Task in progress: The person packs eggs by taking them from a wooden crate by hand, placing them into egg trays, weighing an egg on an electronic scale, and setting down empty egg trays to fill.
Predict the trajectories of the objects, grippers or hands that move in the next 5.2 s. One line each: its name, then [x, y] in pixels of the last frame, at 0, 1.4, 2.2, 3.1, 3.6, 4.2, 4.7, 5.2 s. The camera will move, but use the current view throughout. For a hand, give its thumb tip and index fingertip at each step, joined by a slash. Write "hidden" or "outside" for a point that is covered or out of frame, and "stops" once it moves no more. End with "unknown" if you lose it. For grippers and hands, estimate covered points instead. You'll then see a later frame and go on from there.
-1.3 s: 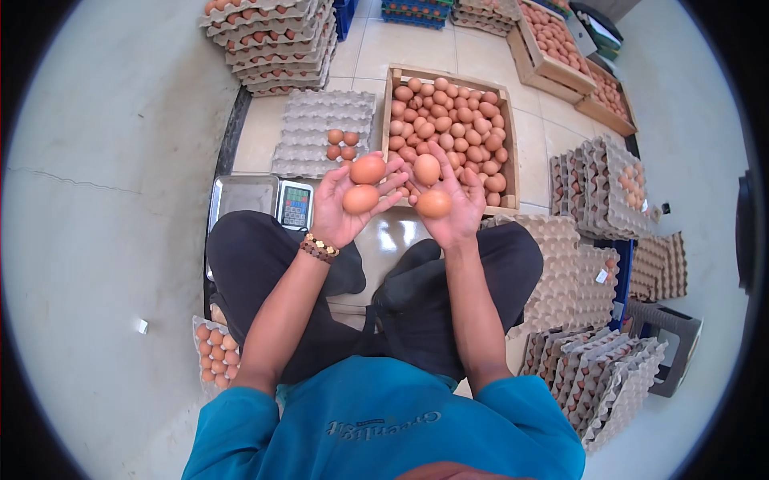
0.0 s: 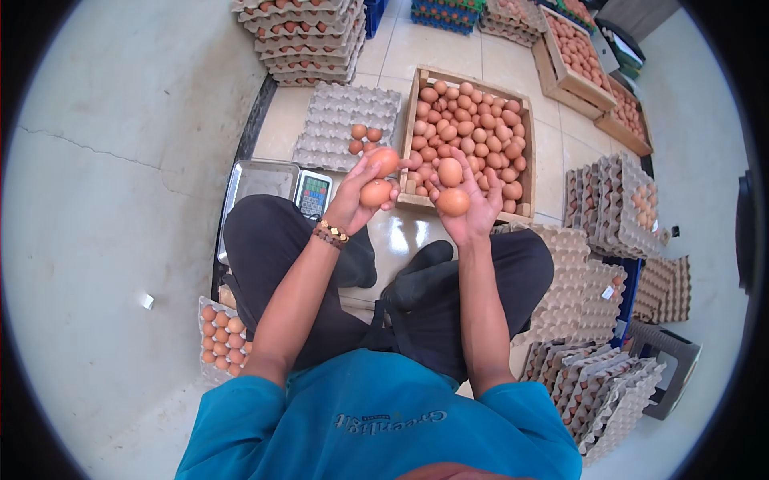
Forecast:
brown egg: [383, 162] [191, 331] [209, 256] [335, 153] [335, 156] [334, 140] [290, 142] [174, 318]
brown egg: [375, 193] [222, 346] [225, 279] hidden hidden [331, 164] [289, 173] [198, 337]
light brown egg: [449, 172] [429, 186] [440, 185] [445, 174] [440, 179] [444, 180] [438, 179] [441, 186]
brown egg: [453, 202] [436, 209] [442, 208] [444, 197] [440, 201] stops
left hand: [376, 157]/[393, 148] [211, 330]/[184, 301] [204, 258]/[208, 236] [341, 161]/[332, 149] [339, 158]/[329, 147] [324, 142]/[340, 139] [276, 143]/[301, 128] [177, 319]/[176, 298]
right hand: [494, 169]/[453, 150] [465, 173]/[430, 161] [472, 175]/[440, 163] [475, 167]/[448, 159] [467, 169]/[443, 166] [471, 171]/[446, 167] [467, 169]/[440, 163] [460, 175]/[436, 168]

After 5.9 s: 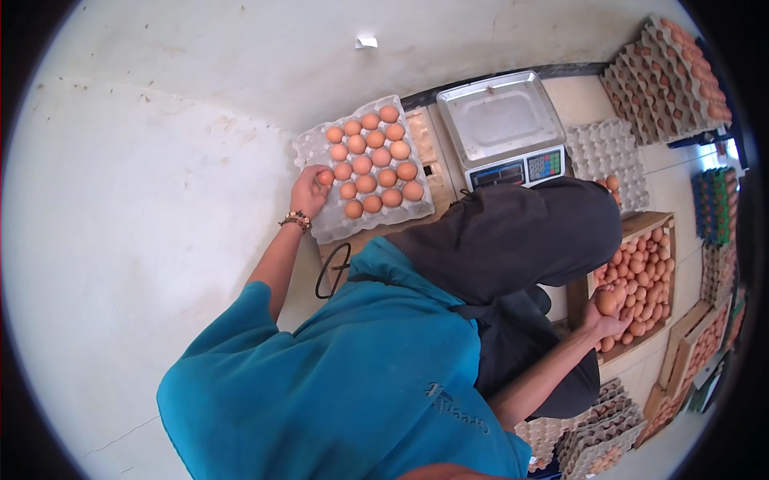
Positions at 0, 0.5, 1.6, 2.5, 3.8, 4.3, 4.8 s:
brown egg: [338, 157] [306, 169] hidden hidden hidden [323, 158] [323, 158]
light brown egg: hidden hidden [624, 281] [624, 259] [361, 116] hidden hidden
brown egg: [607, 302] [606, 304] [604, 301] [621, 296] [392, 102] [315, 138] [319, 143]
left hand: [328, 186]/[324, 168] [296, 156]/[308, 152] [595, 248]/[623, 249] [635, 251]/[636, 259] [397, 119]/[389, 85] [320, 146]/[310, 129] [306, 158]/[302, 151]
right hand: [635, 311]/[632, 289] [633, 310]/[628, 288] [634, 295]/[631, 266] [640, 308]/[637, 280] [634, 308]/[628, 280] [627, 295]/[617, 273] [626, 294]/[616, 273]

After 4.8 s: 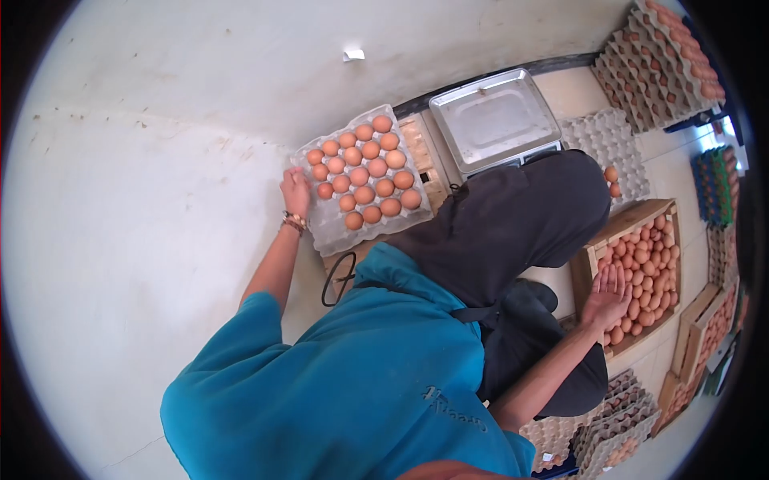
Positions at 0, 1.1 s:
left hand: [303, 173]/[299, 166] [321, 153]/[307, 158]

